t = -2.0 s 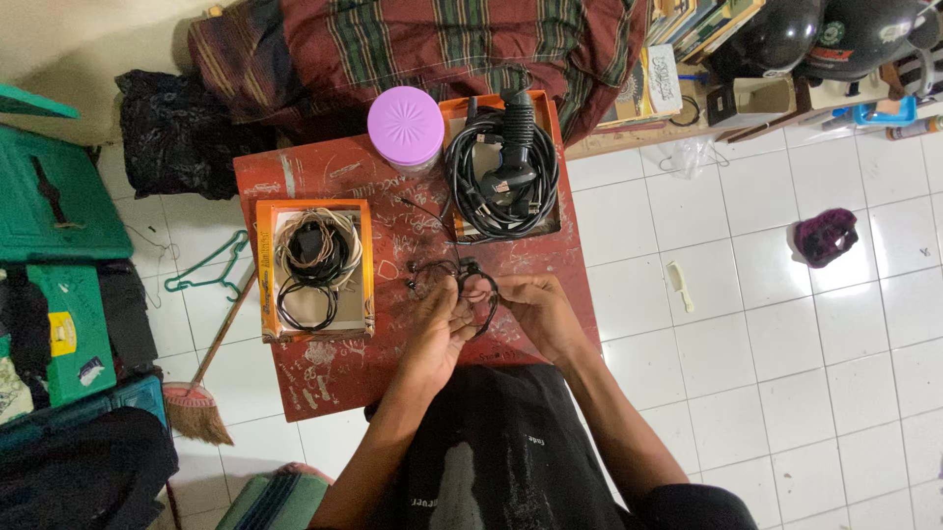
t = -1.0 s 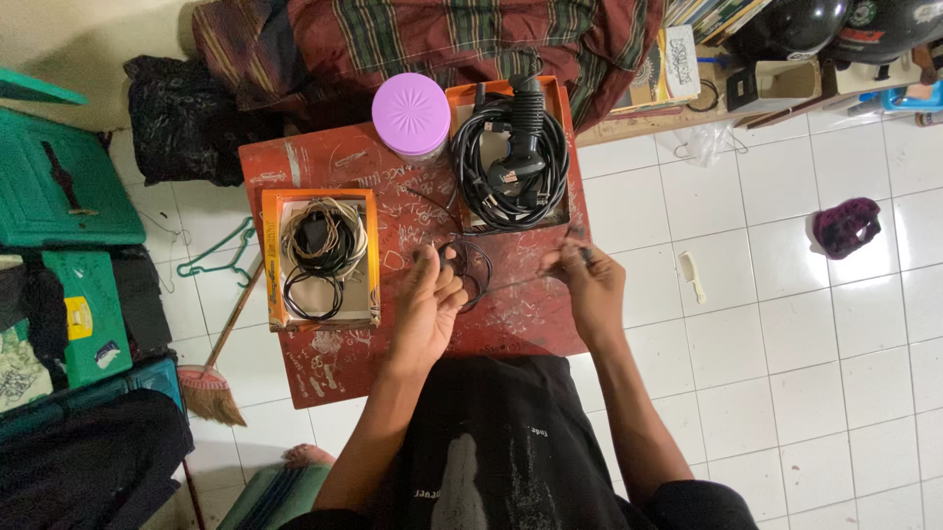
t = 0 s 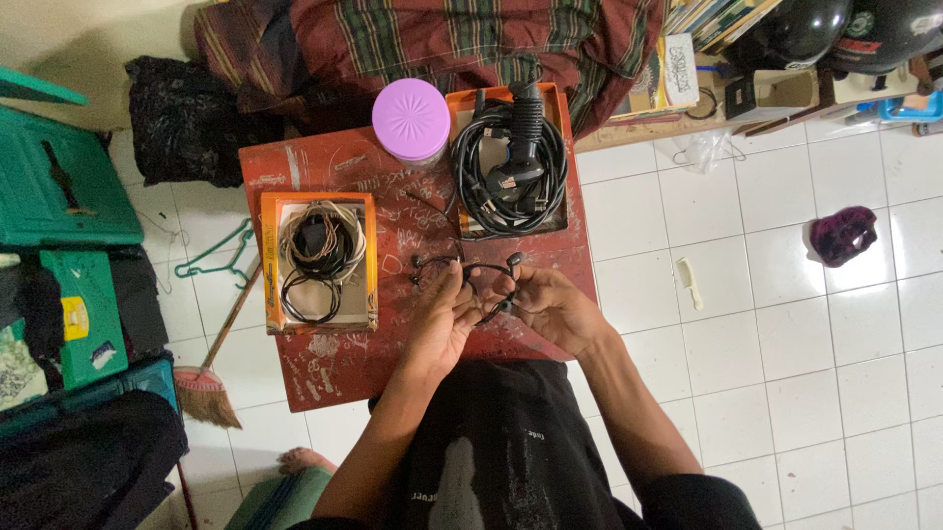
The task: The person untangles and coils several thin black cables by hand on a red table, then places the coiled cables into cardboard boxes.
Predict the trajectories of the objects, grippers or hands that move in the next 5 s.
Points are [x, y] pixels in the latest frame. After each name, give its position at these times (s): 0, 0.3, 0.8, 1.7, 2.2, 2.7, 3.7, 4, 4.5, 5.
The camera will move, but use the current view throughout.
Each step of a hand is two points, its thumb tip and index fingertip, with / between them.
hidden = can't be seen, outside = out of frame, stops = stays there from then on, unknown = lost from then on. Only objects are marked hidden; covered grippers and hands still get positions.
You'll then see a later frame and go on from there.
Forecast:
black earphone cable: [491, 287] [491, 289] [479, 292] [487, 291] [491, 302] [488, 304] [491, 311] [482, 326] [477, 324] [486, 322]
left hand: [451, 262]/[473, 275] [452, 267]/[473, 274] [441, 265]/[461, 278] [457, 276]/[461, 297] [459, 284]/[480, 292] [457, 281]/[459, 305] [471, 289]/[481, 321] [456, 303]/[444, 322] [444, 305]/[439, 307] [471, 309]/[472, 303]
right hand: [531, 303]/[510, 282] [519, 307]/[506, 289] [498, 292]/[480, 288] [502, 267]/[492, 282] [513, 222]/[497, 235] [494, 296]/[499, 273] [512, 284]/[503, 285] [500, 303]/[488, 307] [499, 316]/[486, 313] [513, 319]/[497, 317]

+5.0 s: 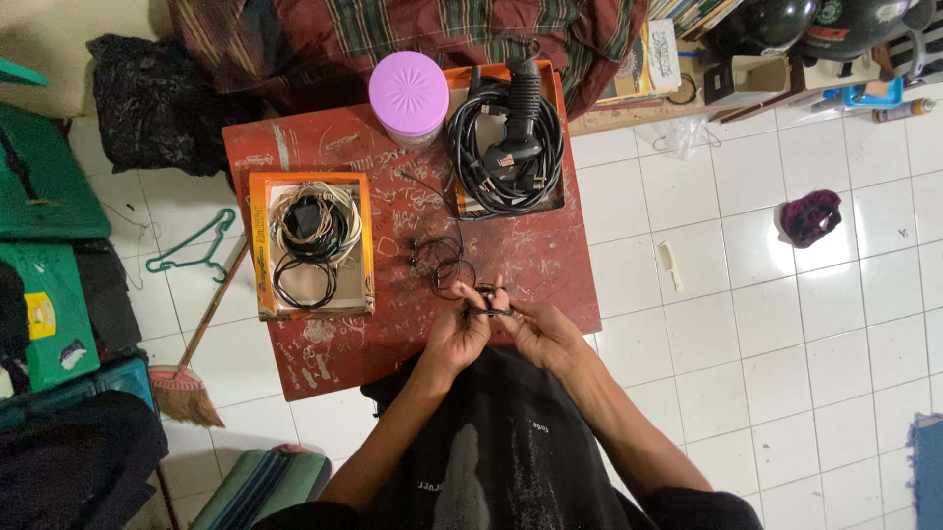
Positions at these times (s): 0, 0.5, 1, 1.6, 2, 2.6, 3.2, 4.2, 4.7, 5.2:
black earphone cable: [488, 302] [495, 303] [508, 297] [496, 307] [499, 313] [535, 294] [548, 302] [545, 292] [546, 295] [568, 294]
left hand: [473, 289]/[474, 282] [479, 295]/[470, 299] [499, 298]/[504, 297] [486, 290]/[514, 276] [490, 286]/[515, 257] [481, 280]/[503, 289] [525, 286]/[544, 290] [520, 285]/[534, 286] [524, 283]/[546, 273] [552, 289]/[567, 281]
right hand: [515, 298]/[499, 296] [520, 290]/[510, 287] [530, 283]/[518, 284] [515, 304]/[502, 305] [514, 294]/[499, 293] [567, 278]/[557, 275] [565, 273]/[555, 272] [572, 263]/[562, 264] [573, 268]/[563, 266] [601, 275]/[595, 266]

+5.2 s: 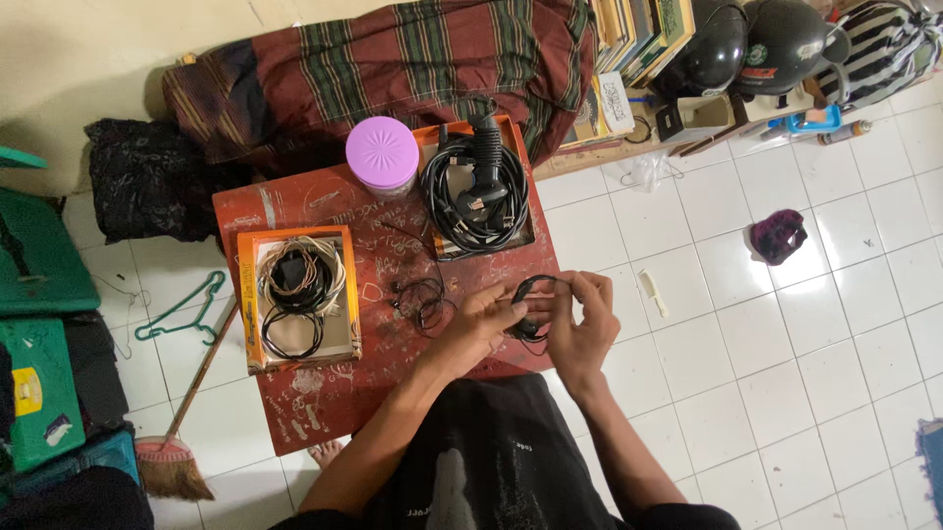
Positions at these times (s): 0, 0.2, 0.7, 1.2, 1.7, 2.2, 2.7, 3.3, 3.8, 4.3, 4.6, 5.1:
black earphone cable: [535, 306] [528, 321] [495, 321] [497, 295] [492, 275] [498, 276] [532, 268] [413, 282] [272, 321] stops
left hand: [521, 303]/[535, 295] [509, 306]/[530, 296] [472, 310]/[493, 278] [479, 318]/[475, 261] [464, 299]/[469, 273] [460, 277]/[471, 271] [527, 283]/[523, 282] [403, 305]/[410, 311] [286, 333]/[259, 317] [360, 264]/[364, 246] [380, 223]/[377, 206] [466, 338]/[455, 336]
right hand: [561, 284]/[555, 276] [559, 298]/[553, 287] [515, 335]/[536, 304] [526, 287]/[533, 273] [521, 263]/[528, 251] [523, 264]/[532, 253] [558, 257]/[565, 247] [511, 276]/[506, 261] [508, 300]/[508, 294] [474, 307]/[473, 304] [477, 312]/[477, 314] [451, 316]/[451, 332]

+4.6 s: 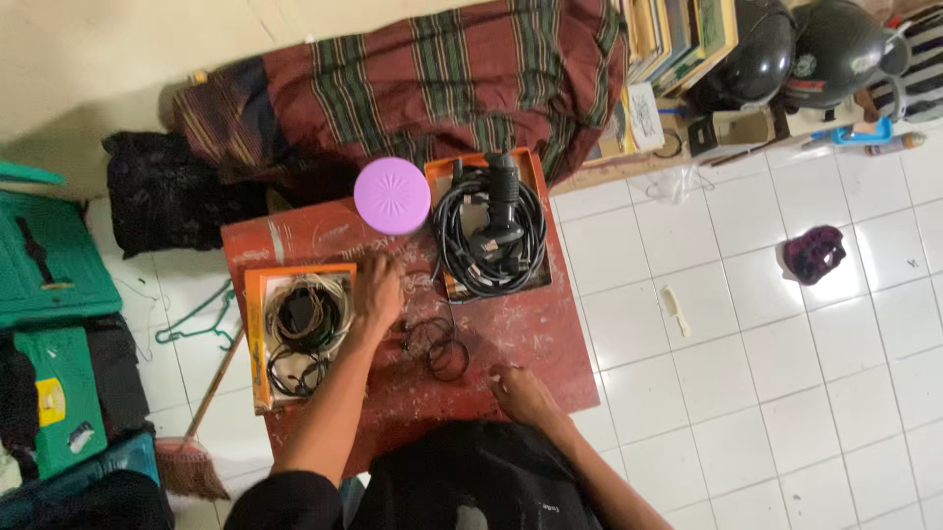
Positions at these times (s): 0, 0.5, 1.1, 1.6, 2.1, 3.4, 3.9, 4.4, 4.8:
black earphone cable: [433, 343] [444, 355] [488, 351] [475, 384] [473, 403] [533, 416] [486, 409] [498, 399] [569, 349]
left hand: [400, 269]/[397, 252] [477, 410]/[466, 403] [417, 399]/[426, 403] [455, 431]/[451, 423] [413, 347]/[428, 344] [521, 461]/[513, 456] [410, 362]/[419, 369] [424, 377]/[427, 394] [479, 400]/[479, 391]
right hand: [491, 372]/[491, 371] [464, 378]/[463, 393] [585, 299]/[583, 294] [526, 361]/[496, 355] [500, 384]/[494, 423] [569, 372]/[533, 390] [528, 390]/[544, 420] [547, 395]/[577, 415] [625, 318]/[638, 346]

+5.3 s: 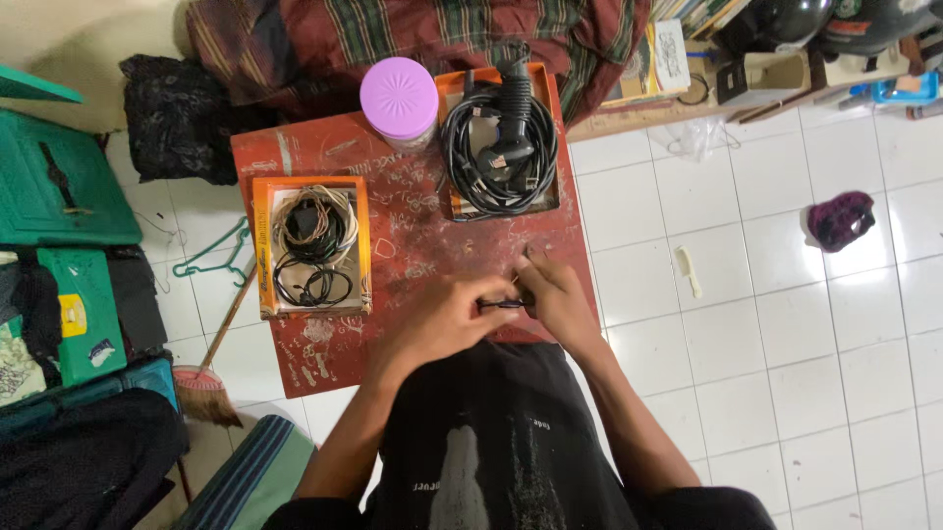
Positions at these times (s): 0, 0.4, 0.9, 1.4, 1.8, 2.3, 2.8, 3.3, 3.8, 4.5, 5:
black earphone cable: [511, 302] [482, 285] [489, 279] [510, 289] [486, 291] [504, 302] [483, 289] [487, 294] [490, 288] [496, 276] [509, 266]
left hand: [518, 315]/[514, 296] [484, 290]/[481, 260] [449, 287]/[488, 283] [451, 272]/[465, 265] [415, 264]/[464, 264] [459, 294]/[502, 278] [463, 279]/[475, 273] [474, 289]/[477, 280] [450, 286]/[460, 281] [472, 309]/[477, 287] [485, 294]/[483, 268]
right hand: [522, 258]/[516, 285] [499, 273]/[519, 300] [526, 256]/[527, 277] [541, 259]/[550, 279] [505, 277]/[514, 299] [523, 275]/[517, 302] [495, 267]/[505, 293] [507, 272]/[506, 293] [502, 261]/[492, 291] [513, 249]/[531, 273] [529, 248]/[540, 268]

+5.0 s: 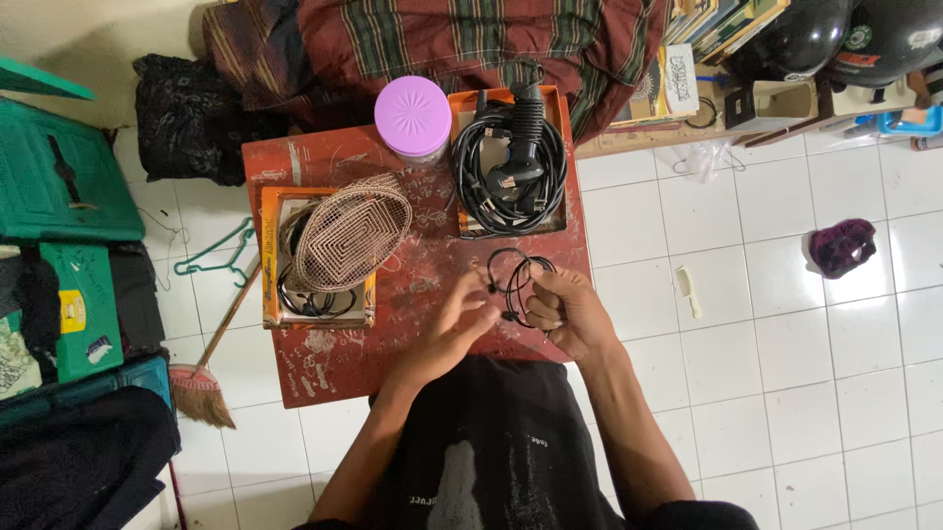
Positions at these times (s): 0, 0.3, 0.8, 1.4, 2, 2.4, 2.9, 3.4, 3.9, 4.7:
black earphone cable: [519, 284] [528, 269] [507, 300] [506, 290] [509, 287] [492, 296] [487, 294] [493, 290] [492, 282] [530, 267]
left hand: [494, 311]/[492, 284] [498, 305]/[506, 311] [485, 292]/[482, 281] [482, 286]/[489, 282] [464, 287]/[476, 288] [453, 284]/[459, 274] [446, 283]/[452, 274] [458, 290]/[477, 277] [489, 311]/[465, 300] [486, 315]/[494, 305]
right hand: [540, 267]/[550, 287] [539, 265]/[556, 288] [495, 304]/[495, 322] [501, 300]/[500, 305] [508, 294]/[511, 295] [491, 304]/[494, 315] [480, 303]/[486, 314] [496, 290]/[492, 303] [494, 288]/[498, 307] [550, 263]/[550, 287]

